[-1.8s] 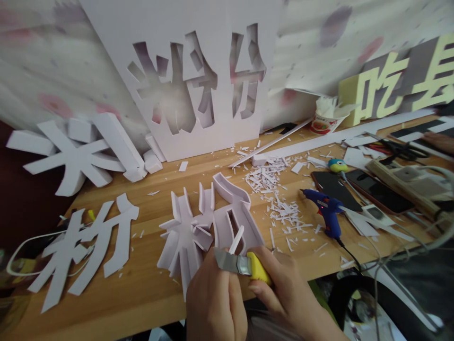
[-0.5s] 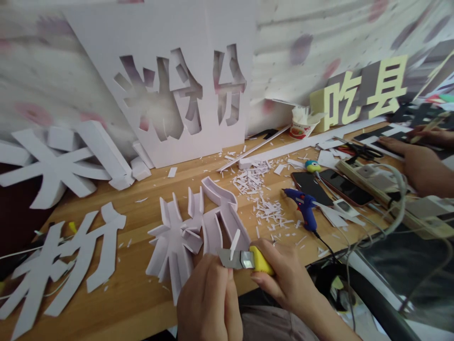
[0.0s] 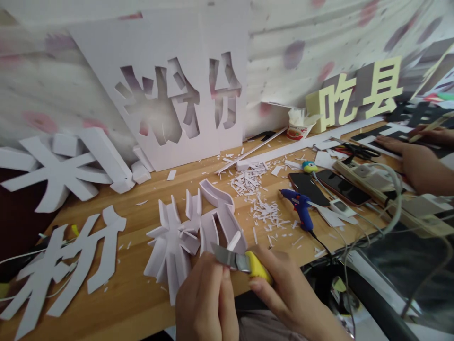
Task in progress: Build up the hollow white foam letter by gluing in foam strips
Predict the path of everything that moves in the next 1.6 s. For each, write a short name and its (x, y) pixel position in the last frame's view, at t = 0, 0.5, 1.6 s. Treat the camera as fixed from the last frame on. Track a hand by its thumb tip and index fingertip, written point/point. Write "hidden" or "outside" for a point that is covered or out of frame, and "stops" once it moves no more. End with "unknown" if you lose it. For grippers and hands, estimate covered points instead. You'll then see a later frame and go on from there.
yellow utility knife: (253, 265) (261, 256) (266, 220)
small white foam strip: (233, 244) (242, 243) hidden
left hand: (216, 266)/(231, 268) (229, 266)/(242, 273) unknown
right hand: (249, 276)/(251, 273) (256, 271)/(255, 260) (261, 222)/(271, 198)

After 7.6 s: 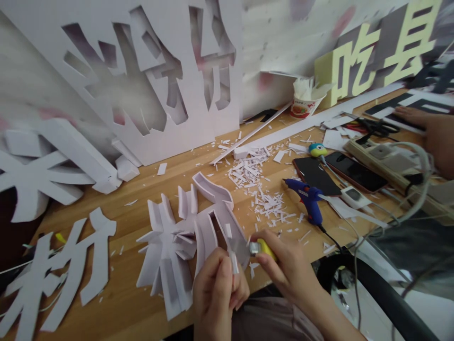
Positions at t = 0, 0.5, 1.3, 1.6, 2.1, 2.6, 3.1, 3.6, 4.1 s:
yellow utility knife: (262, 248) (265, 270) (269, 259) (267, 255) (268, 248) (257, 254) (259, 245) (271, 252) (263, 237)
small white foam strip: (231, 248) (240, 251) (244, 256) (241, 258) (238, 262) (222, 257) (223, 259) (239, 276) (234, 252)
left hand: (231, 253)/(228, 288) (244, 265)/(237, 295) (235, 264)/(234, 300) (235, 263)/(233, 301) (232, 264)/(228, 306) (221, 262)/(218, 295) (216, 272)/(207, 307) (234, 277)/(228, 320) (224, 263)/(224, 266)
right hand: (257, 255)/(250, 247) (258, 285)/(251, 264) (264, 272)/(257, 254) (261, 264)/(257, 249) (263, 258)/(261, 245) (244, 259)/(257, 256) (253, 241)/(267, 246) (248, 255)/(240, 251) (240, 237)/(244, 249)

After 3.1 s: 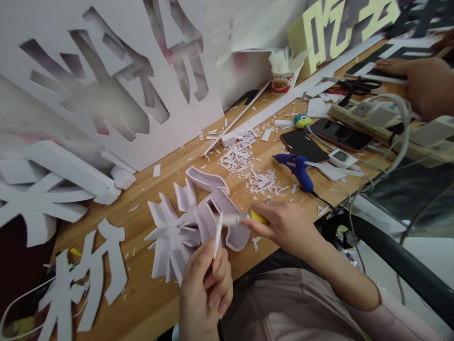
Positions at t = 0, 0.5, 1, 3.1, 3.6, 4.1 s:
yellow utility knife: (254, 218) (260, 219) (253, 208) hidden hidden hidden
small white foam strip: (219, 234) (236, 246) (229, 227) (180, 222) (182, 220) (202, 212)
left hand: (212, 245)/(211, 277) (230, 246)/(232, 284) (222, 238)/(221, 240) (174, 225)/(172, 228) (178, 222)/(182, 230) (187, 212)/(191, 223)
right hand: (245, 214)/(263, 219) (237, 224)/(235, 226) (230, 212)/(239, 223) unknown

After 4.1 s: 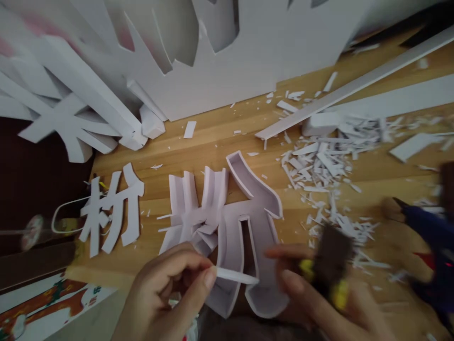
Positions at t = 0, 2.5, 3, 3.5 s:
yellow utility knife: hidden outside outside (349, 302)
small white foam strip: (234, 276) hidden hidden outside

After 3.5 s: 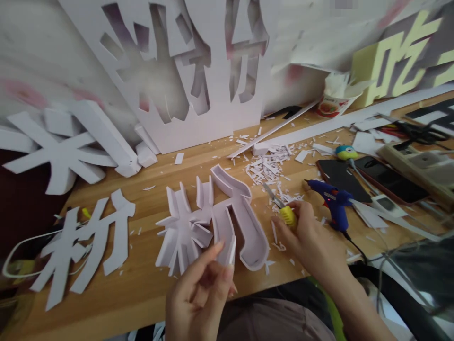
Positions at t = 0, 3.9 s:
small white foam strip: (231, 252) (202, 214)
left hand: (225, 260)/(219, 244) (191, 218)/(196, 232)
right hand: (275, 212)/(284, 209) (254, 219)/(252, 221)

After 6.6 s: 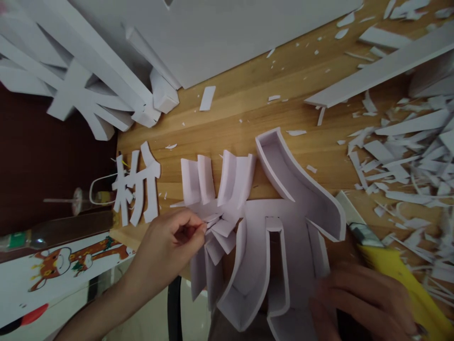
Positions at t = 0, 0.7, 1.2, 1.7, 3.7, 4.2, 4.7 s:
small white foam strip: (211, 224) (209, 224) (210, 226) (210, 233) (192, 233) (200, 227) hidden
left hand: (201, 228)/(200, 240) (202, 225)/(206, 233) (206, 225)/(207, 234) (203, 230)/(206, 236) (167, 258)/(175, 258) (172, 245)/(168, 240) (179, 244)/(182, 226)

